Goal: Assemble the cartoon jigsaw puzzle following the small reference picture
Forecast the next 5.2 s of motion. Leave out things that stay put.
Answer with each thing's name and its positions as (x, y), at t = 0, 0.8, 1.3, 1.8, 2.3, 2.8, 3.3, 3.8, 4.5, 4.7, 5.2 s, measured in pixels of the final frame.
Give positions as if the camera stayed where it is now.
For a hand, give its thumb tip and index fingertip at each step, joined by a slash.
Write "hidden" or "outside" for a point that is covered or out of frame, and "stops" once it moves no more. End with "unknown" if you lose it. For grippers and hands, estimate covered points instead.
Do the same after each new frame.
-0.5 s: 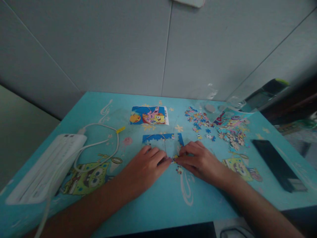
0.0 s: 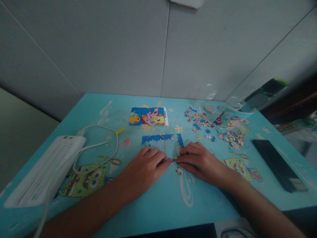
small multicolored jigsaw piece: (179, 171) (180, 171) (180, 171) (185, 154) (186, 151) (186, 147) (187, 146) (186, 145) (176, 136) stops
left hand: (164, 166)/(171, 162) (164, 167)/(169, 163) (163, 165)/(166, 161) (150, 151)/(155, 146) (148, 148)/(153, 143) (150, 150)/(155, 142) (152, 151)/(154, 142) stops
right hand: (182, 166)/(177, 164) (184, 176)/(179, 172) (184, 176)/(182, 169) (188, 159)/(186, 155) (189, 156)/(187, 152) (190, 151)/(189, 148) (190, 149)/(188, 146) (190, 150)/(188, 146) (178, 139)/(177, 136) (179, 138)/(177, 134) (178, 138)/(174, 133)

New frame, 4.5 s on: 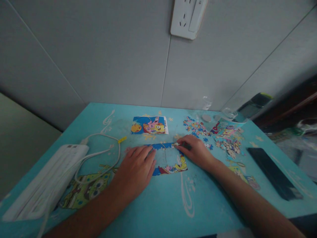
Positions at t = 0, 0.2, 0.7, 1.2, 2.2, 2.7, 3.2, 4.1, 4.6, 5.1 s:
small multicolored jigsaw piece: (176, 144) (175, 144) (175, 145) (175, 145) (178, 143) (176, 155) (174, 156) (179, 142) (175, 144) (175, 145)
right hand: (178, 147)/(177, 144) (179, 147)/(177, 143) (178, 146)/(174, 141) (177, 147)/(173, 143) (179, 144)/(176, 141) (178, 156)/(176, 154) (179, 160)/(172, 157) (182, 142)/(180, 144) (177, 144)/(177, 146) (178, 147)/(175, 143)

